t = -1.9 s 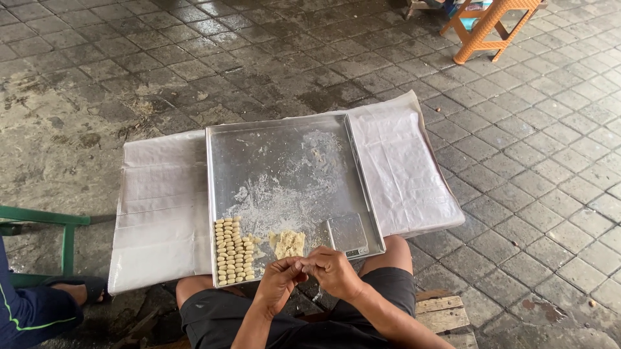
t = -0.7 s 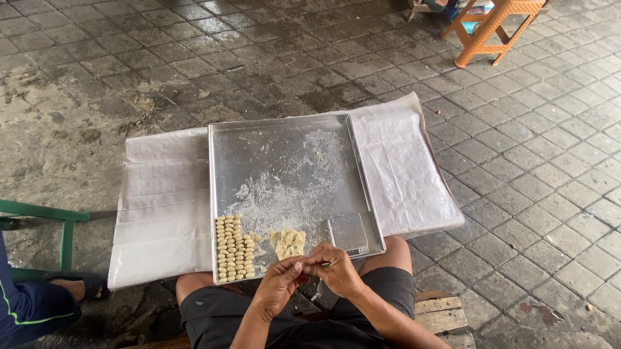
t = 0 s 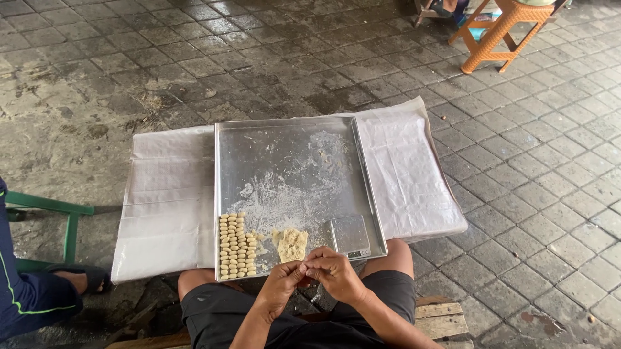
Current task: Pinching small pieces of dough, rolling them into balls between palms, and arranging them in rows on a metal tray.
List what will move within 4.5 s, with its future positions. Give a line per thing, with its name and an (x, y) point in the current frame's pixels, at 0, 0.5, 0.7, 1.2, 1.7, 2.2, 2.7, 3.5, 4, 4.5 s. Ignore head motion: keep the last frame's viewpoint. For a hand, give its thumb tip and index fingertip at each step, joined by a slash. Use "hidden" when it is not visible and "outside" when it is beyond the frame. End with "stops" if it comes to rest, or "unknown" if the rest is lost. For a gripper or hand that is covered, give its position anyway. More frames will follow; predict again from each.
small dough piece: (302, 269) (307, 265) (308, 264) (313, 261) (306, 259) (299, 257) (294, 259) (286, 261) (297, 259) (302, 267)
small thin metal tool: hidden hidden hidden hidden (338, 261) (314, 264) hidden hidden hidden (319, 263)
left hand: (306, 266)/(317, 267) (308, 258)/(309, 267) (305, 256)/(308, 256) (310, 246)/(314, 254) (326, 260)/(322, 255) (311, 262)/(309, 257) (287, 259)/(286, 260) (295, 265)/(292, 247) (301, 258)/(304, 246) (303, 262)/(304, 261)
right hand: (306, 269)/(302, 265) (313, 265)/(310, 255) (316, 259)/(312, 255) (316, 249)/(312, 247) (321, 264)/(316, 259) (313, 268)/(314, 265) (306, 253)/(311, 258) (293, 275)/(286, 267) (301, 265)/(299, 261) (304, 271)/(301, 262)

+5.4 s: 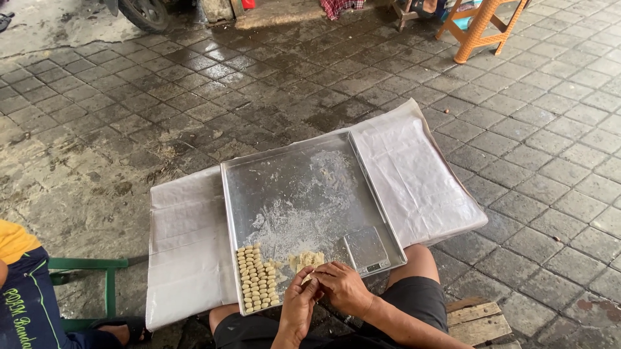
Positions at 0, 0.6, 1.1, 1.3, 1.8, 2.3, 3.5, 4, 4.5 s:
left hand: (316, 280)/(315, 268) (313, 283)/(312, 269) (320, 284)/(316, 269) (320, 287)/(316, 270) (319, 285)/(317, 271) (322, 288)/(318, 275) (317, 280)/(307, 245) (327, 284)/(320, 243) (373, 272)/(347, 239)
right hand: (320, 282)/(310, 274) (314, 293)/(309, 279) (317, 292)/(315, 284) (321, 291)/(313, 287) (324, 294)/(313, 286) (320, 294)/(314, 290) (318, 293)/(307, 258) (333, 252)/(316, 221) (336, 256)/(313, 239)

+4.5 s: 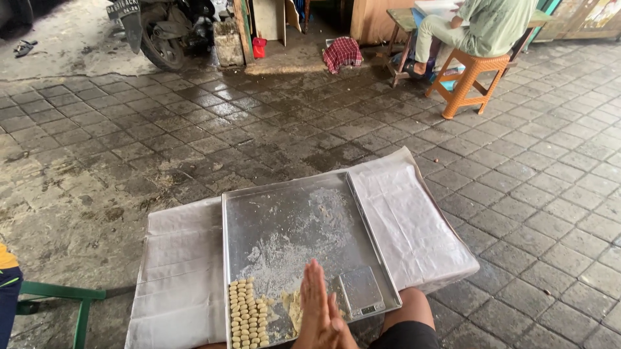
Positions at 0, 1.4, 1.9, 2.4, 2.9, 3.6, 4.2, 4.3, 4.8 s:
left hand: (371, 310)/(345, 276) (325, 318)/(311, 295) (342, 333)/(319, 291) (334, 332)/(313, 281) (325, 321)/(313, 281) (296, 308)/(292, 271) (293, 313)/(292, 272) (285, 305)/(284, 268) (287, 304)/(290, 272)

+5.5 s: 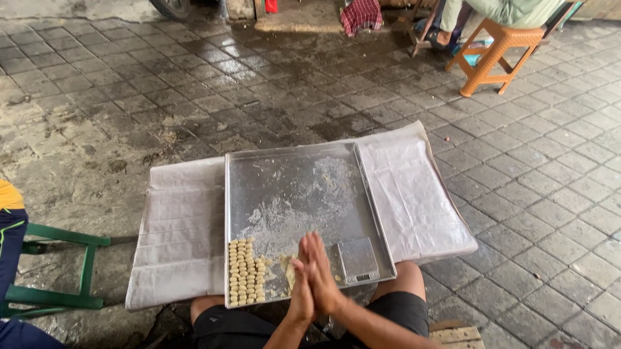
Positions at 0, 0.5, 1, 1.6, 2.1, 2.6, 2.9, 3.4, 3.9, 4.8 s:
small dough piece: hidden hidden (312, 296) hidden hidden hidden hidden hidden hidden (250, 243)
left hand: (287, 256)/(312, 238) (292, 260)/(316, 264) (285, 262)/(313, 262) (320, 284)/(318, 272) (319, 291)/(315, 272) (319, 301)/(318, 280) (316, 299)/(316, 290) (317, 300)/(318, 296) (320, 302)/(320, 301) (249, 251)/(251, 249)
right hand: (313, 264)/(309, 234) (305, 265)/(305, 238) (312, 304)/(308, 288) (316, 291)/(315, 279) (311, 296)/(310, 284) (315, 301)/(311, 296) (315, 303)/(307, 299) (317, 302)/(313, 297) (320, 306)/(315, 295) (328, 297)/(327, 290)

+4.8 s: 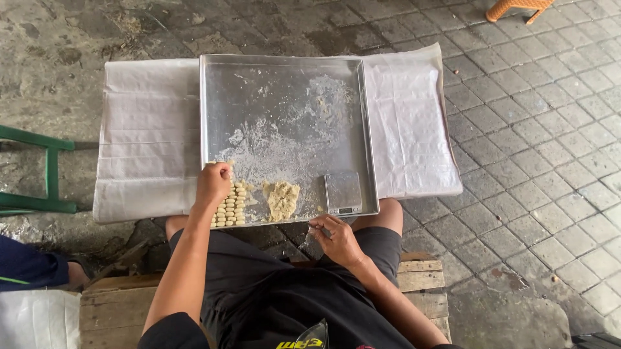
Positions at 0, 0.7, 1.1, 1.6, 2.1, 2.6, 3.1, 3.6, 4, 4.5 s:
small dough piece: hidden hidden hidden hidden (282, 185) (274, 188) (277, 187) (293, 203) (286, 203) (296, 209)
small thin metal tool: (317, 227) (318, 230) (311, 232) (293, 216) hidden hidden hidden hidden hidden hidden
left hand: (229, 172)/(231, 171) (248, 184)/(248, 182) (287, 190)/(280, 183) (283, 187)/(280, 184) (282, 186)/(281, 187) (276, 189)/(277, 183) (281, 190)/(281, 187) (297, 204)/(301, 205) (293, 207)/(295, 201) (295, 212)/(294, 196)
right hand: (309, 228)/(309, 221) (309, 231)/(310, 225) (302, 236)/(301, 228) (288, 220)/(285, 213) (287, 203)/(284, 193) (279, 205)/(279, 186) (280, 201)/(281, 184) (295, 205)/(290, 201) (293, 209)/(289, 203) (304, 212)/(303, 208)

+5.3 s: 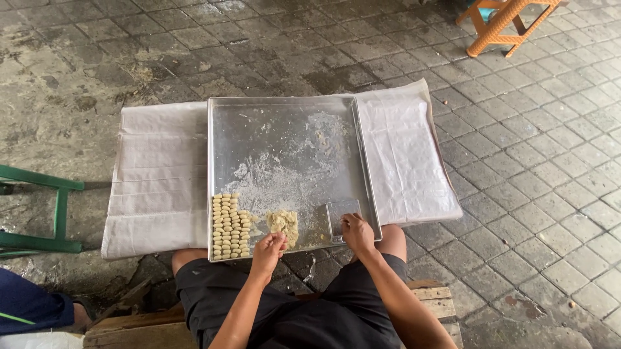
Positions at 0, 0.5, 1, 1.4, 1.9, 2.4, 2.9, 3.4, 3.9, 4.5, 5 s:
left hand: (282, 235)/(287, 237) (301, 236)/(308, 238) (302, 241)/(305, 238) (308, 252)/(308, 236) (309, 248)/(311, 250) (302, 249)/(304, 242) (302, 251)/(301, 240) (306, 248)/(310, 246) (306, 251)/(310, 247) (307, 255)/(307, 242) (304, 253)/(302, 239)
right hand: (342, 224)/(339, 220) (306, 241)/(302, 236) (304, 246)/(304, 242) (302, 257)/(299, 249) (305, 253)/(302, 245) (304, 252)/(299, 241) (304, 251)/(299, 244) (307, 252)/(304, 243) (307, 252)/(305, 244) (303, 259)/(301, 251) (305, 254)/(300, 246)

